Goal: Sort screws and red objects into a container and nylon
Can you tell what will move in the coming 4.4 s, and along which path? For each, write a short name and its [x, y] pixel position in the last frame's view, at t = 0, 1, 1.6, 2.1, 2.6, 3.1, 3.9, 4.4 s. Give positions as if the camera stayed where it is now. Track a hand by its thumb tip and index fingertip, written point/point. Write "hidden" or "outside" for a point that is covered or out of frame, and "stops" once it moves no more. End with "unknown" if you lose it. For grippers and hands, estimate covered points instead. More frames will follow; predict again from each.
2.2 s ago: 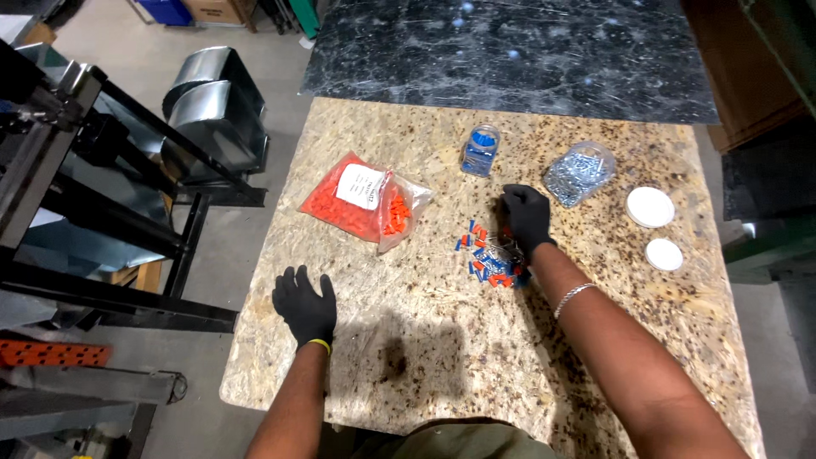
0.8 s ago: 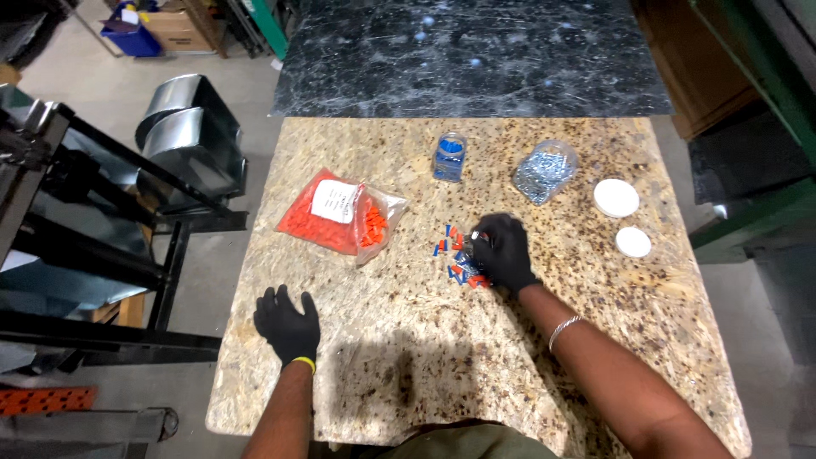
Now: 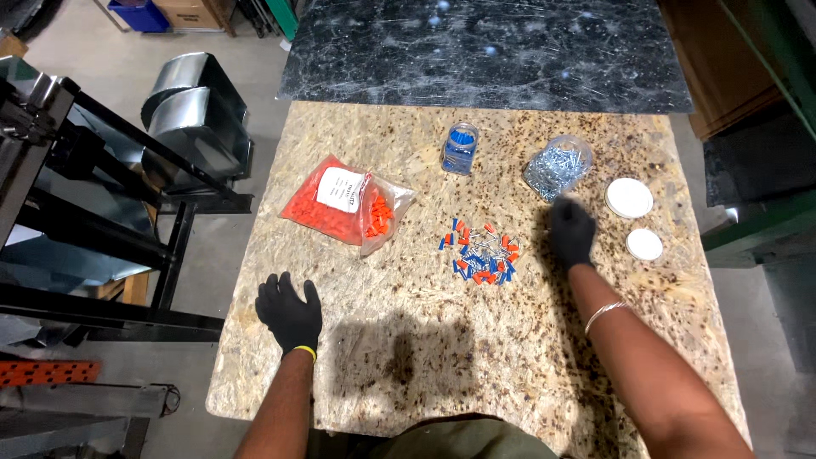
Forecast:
right hand: [560, 201]/[553, 211] [493, 240]/[497, 242] [508, 222]/[486, 231] [552, 165]/[547, 163] [579, 149]/[573, 143] [451, 253]/[442, 238] [500, 252]/[502, 248] [483, 250]/[485, 245]

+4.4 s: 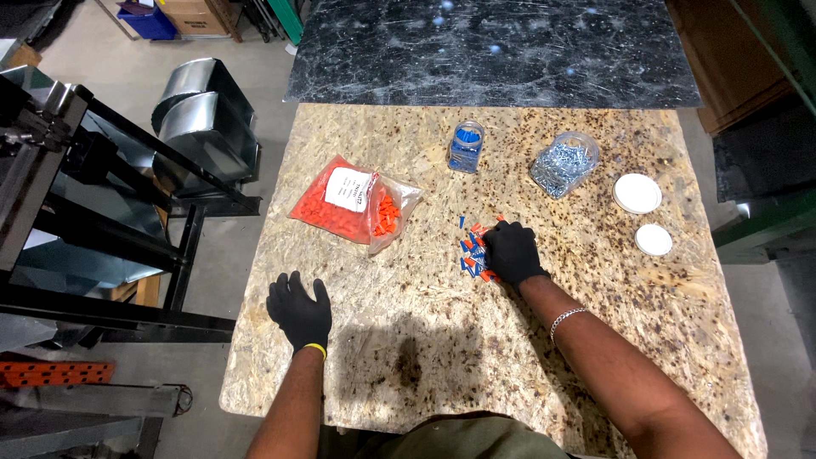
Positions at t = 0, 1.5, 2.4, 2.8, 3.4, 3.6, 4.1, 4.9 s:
small silver screws: hidden hidden hidden [491, 227] [500, 229] [550, 179] [579, 172] hidden
right hand: [486, 249]/[489, 244] [596, 160]/[599, 153] [497, 233]/[498, 227] [495, 224]/[494, 223] [505, 225]/[504, 225] [554, 174]/[550, 180] [591, 168]/[587, 161] [534, 242]/[529, 237]

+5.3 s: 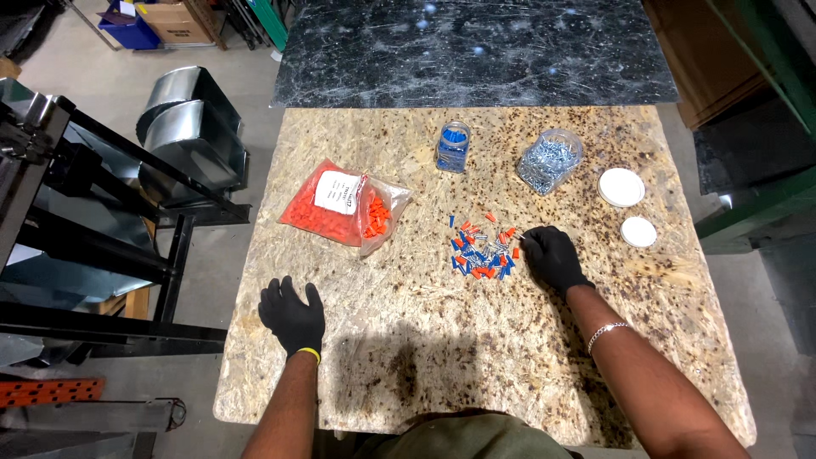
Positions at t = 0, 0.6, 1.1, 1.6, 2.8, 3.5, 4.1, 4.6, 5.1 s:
small silver screws: [522, 237] [553, 185] hidden hidden hidden hidden hidden hidden hidden
small silver screws: hidden hidden hidden hidden hidden [479, 240] [530, 190] [565, 164] hidden
right hand: [523, 238]/[524, 246] [552, 185]/[545, 194] [582, 150]/[573, 152] [499, 239]/[496, 239] [480, 255]/[482, 245] [485, 240]/[483, 239] [529, 190]/[523, 198] [571, 150]/[562, 157] [509, 240]/[511, 236]

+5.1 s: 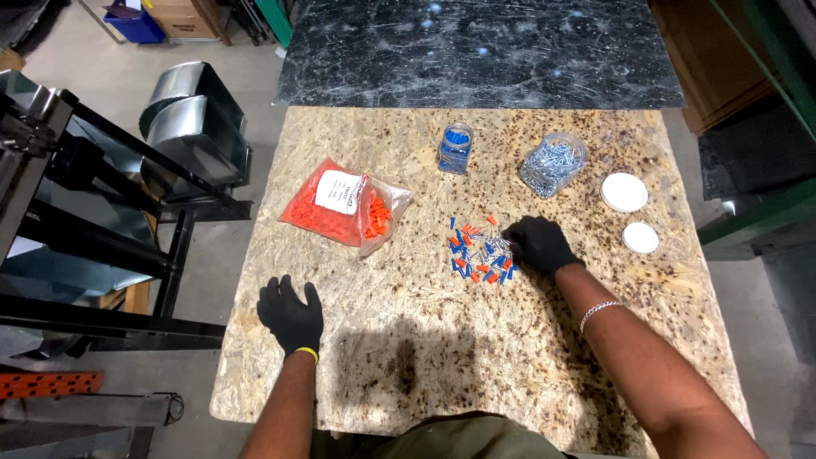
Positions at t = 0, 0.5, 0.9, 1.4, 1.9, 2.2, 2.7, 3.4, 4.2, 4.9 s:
small silver screws: hidden hidden hidden [492, 234] [545, 161] [571, 155] hidden hidden hidden hidden
small silver screws: hidden hidden hidden hidden hidden hidden hidden hidden [495, 245] [559, 152]
right hand: [509, 243]/[511, 239] [499, 247]/[501, 244] [498, 246]/[503, 242] [499, 236]/[494, 226] [546, 161]/[546, 157] [577, 152]/[579, 141] [507, 229]/[504, 235] [496, 243]/[494, 239] [497, 247]/[493, 242] [551, 161]/[552, 156]

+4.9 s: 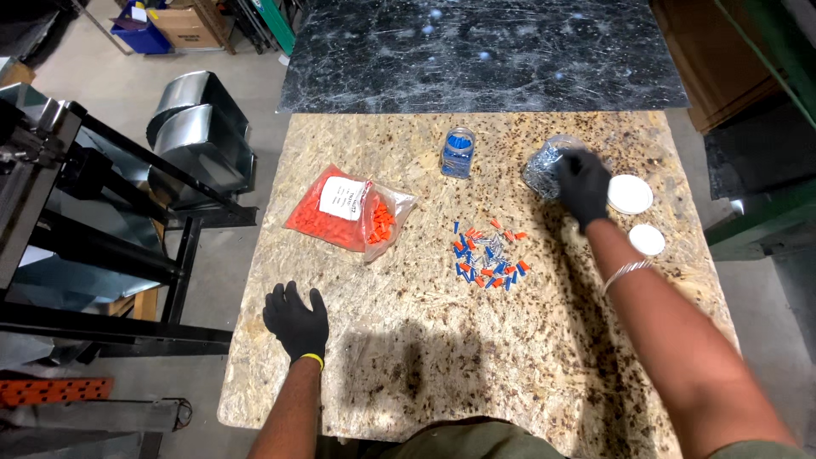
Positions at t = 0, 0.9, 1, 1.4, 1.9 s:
right hand: [554, 165]/[556, 160] [496, 233]/[492, 226] [485, 237]/[481, 229] [481, 241]/[486, 236] [488, 238]/[495, 239]

